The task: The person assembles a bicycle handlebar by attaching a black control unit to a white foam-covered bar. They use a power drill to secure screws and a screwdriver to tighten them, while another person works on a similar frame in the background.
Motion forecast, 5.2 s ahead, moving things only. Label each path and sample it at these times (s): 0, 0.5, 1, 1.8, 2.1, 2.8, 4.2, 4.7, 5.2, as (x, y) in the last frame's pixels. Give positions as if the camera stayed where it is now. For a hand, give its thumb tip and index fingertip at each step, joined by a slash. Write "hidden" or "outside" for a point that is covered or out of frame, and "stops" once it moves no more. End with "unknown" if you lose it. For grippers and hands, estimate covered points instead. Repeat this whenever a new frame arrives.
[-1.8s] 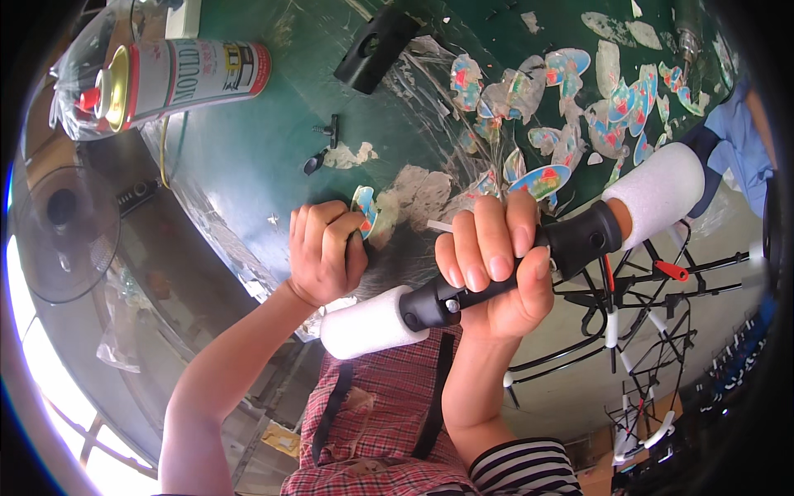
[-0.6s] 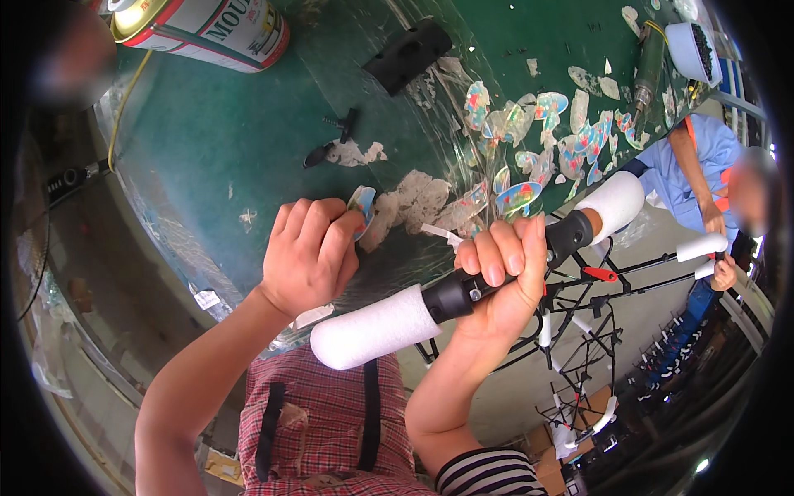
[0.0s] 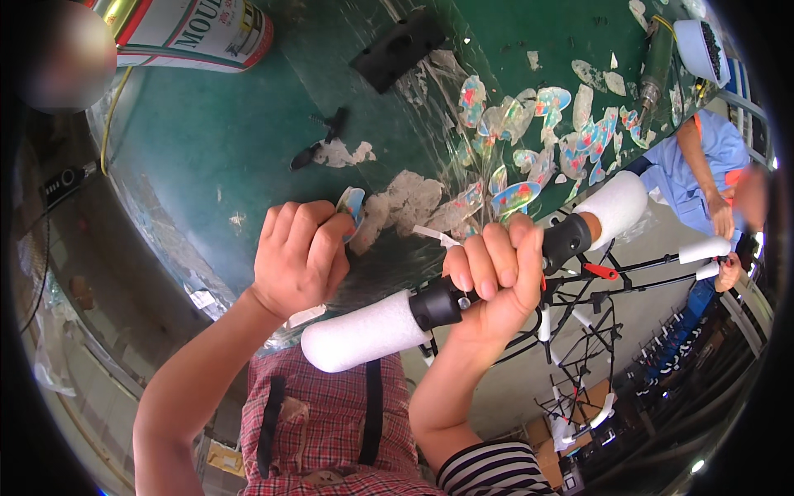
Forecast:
black tube frame with foam-covered handlebar: (496, 275) (499, 272) (517, 268) (504, 273) (511, 280) (504, 263) (482, 248) stops
left hand: (330, 238)/(346, 222) (326, 238)/(342, 219) (329, 236)/(335, 213) (318, 224)/(328, 206) (315, 224)/(324, 208) (302, 224)/(297, 198) (303, 223)/(294, 197) (317, 228)/(310, 202) (328, 233)/(320, 206)
right hand: (539, 231)/(527, 245) (528, 229)/(513, 238) (523, 289)/(509, 243) (535, 271)/(492, 249) (532, 273)/(510, 248) (523, 248)/(504, 230) (494, 285)/(481, 203) (497, 275)/(485, 196) (508, 273)/(497, 208)

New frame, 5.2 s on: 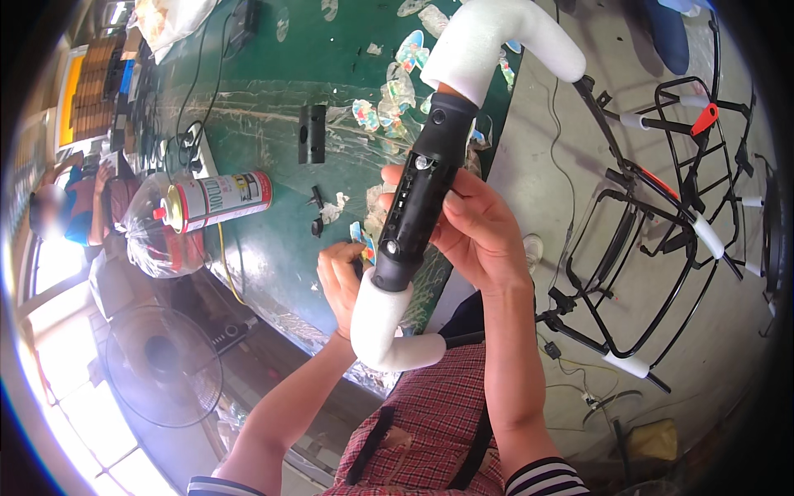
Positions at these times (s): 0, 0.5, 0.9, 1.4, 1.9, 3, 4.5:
left hand: (391, 270)/(360, 251) (382, 277)/(359, 258) (380, 280)/(358, 259) (385, 278)/(362, 257) (366, 282)/(366, 275) (369, 286)/(359, 272) (369, 276)/(363, 259)
right hand: (454, 196)/(414, 158) (454, 189)/(405, 150) (429, 219)/(402, 161) (425, 220)/(409, 164) (417, 178)/(388, 162) (386, 164)/(393, 163) (396, 160)/(406, 174)

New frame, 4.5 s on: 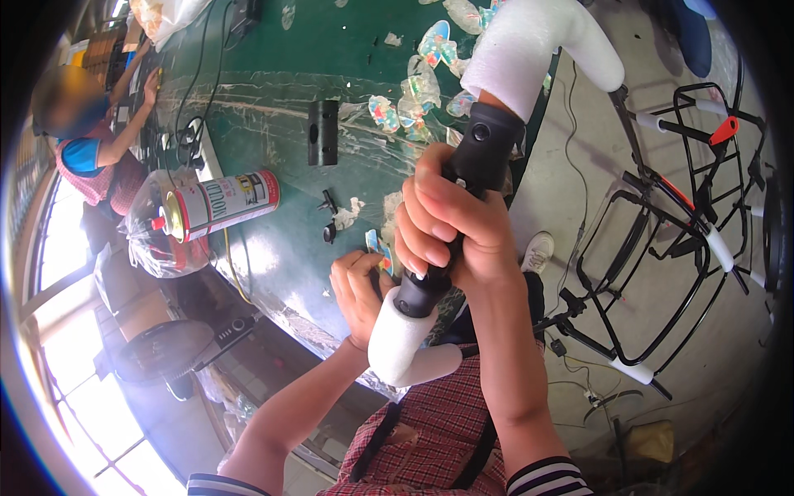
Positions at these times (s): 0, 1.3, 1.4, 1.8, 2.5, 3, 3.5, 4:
right hand: (422, 178)/(432, 192) (505, 187)/(466, 190) (515, 186)/(468, 184) (510, 182)/(482, 191) (435, 193)/(444, 185) (460, 223)/(438, 204) (451, 240)/(440, 221) (410, 190)/(431, 210)

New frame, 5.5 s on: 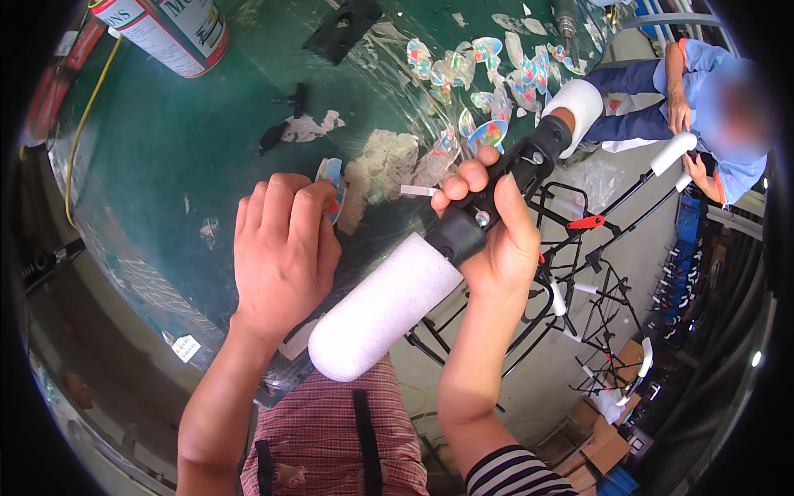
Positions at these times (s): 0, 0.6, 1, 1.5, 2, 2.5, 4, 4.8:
black tube frame with foam-covered handlebar: (499, 188) (489, 188) (460, 201) (461, 217) (478, 212) (504, 187) (471, 186) (480, 184)
left hand: (314, 222)/(325, 199) (314, 221)/(326, 193) (306, 227)/(316, 200) (297, 235)/(299, 212) (291, 241)/(298, 215) (289, 245)/(297, 217) (323, 232)/(324, 199) (336, 235)/(332, 197)
right hand: (510, 185)/(492, 150) (504, 229)/(464, 162) (489, 230)/(464, 169) (475, 249)/(447, 177) (503, 233)/(452, 157) (523, 152)/(507, 162) (431, 251)/(444, 214) (446, 238)/(459, 211)

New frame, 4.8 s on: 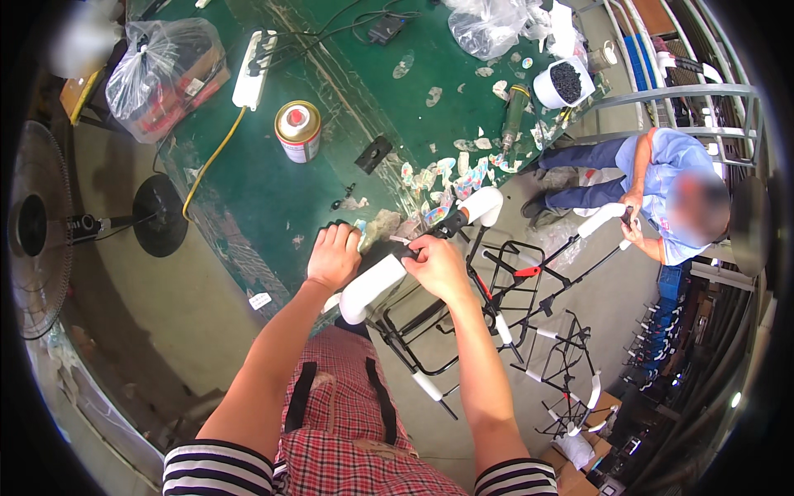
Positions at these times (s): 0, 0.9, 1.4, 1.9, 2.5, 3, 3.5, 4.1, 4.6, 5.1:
black tube frame with foam-covered handlebar: (432, 238) (432, 224) (426, 220) (422, 223) (419, 227) (418, 230) (419, 230) stops
left hand: (355, 254)/(357, 235) (364, 230)/(371, 212) (391, 257)/(402, 224) (385, 259)/(397, 225) (377, 261)/(386, 228) stops
right hand: (407, 260)/(416, 250) (390, 426)/(391, 428) (366, 418)/(366, 418) (386, 398)/(384, 398) (404, 360)/(400, 359) (407, 360)/(404, 360) (410, 361)/(407, 362) (414, 364)/(410, 366) stops

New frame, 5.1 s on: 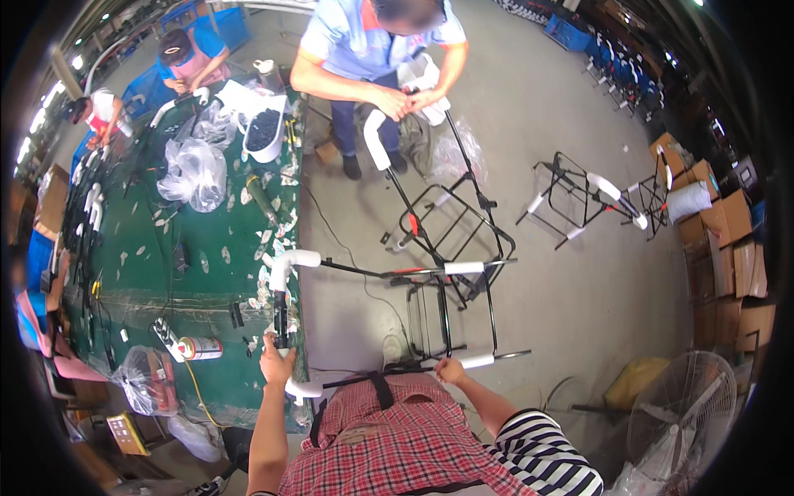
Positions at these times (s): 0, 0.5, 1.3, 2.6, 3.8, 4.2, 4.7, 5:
yellow and black utility knife: hidden hidden (282, 141) (282, 141) (285, 135) (280, 164) (263, 345) (258, 390)
left hand: (293, 352)/(274, 337) (293, 360)/(265, 342) outside/(325, 494) (265, 350)/(257, 339) (233, 283)/(217, 293) (231, 278)/(219, 286) (300, 362)/(294, 339) (287, 398)/(282, 398)
right hand: (437, 368)/(434, 371) (448, 392)/(445, 394) (482, 463)/(481, 460) (397, 337)/(396, 330) (296, 148)/(309, 142) (318, 181)/(319, 181) (323, 359)/(324, 357) (298, 322)/(300, 325)

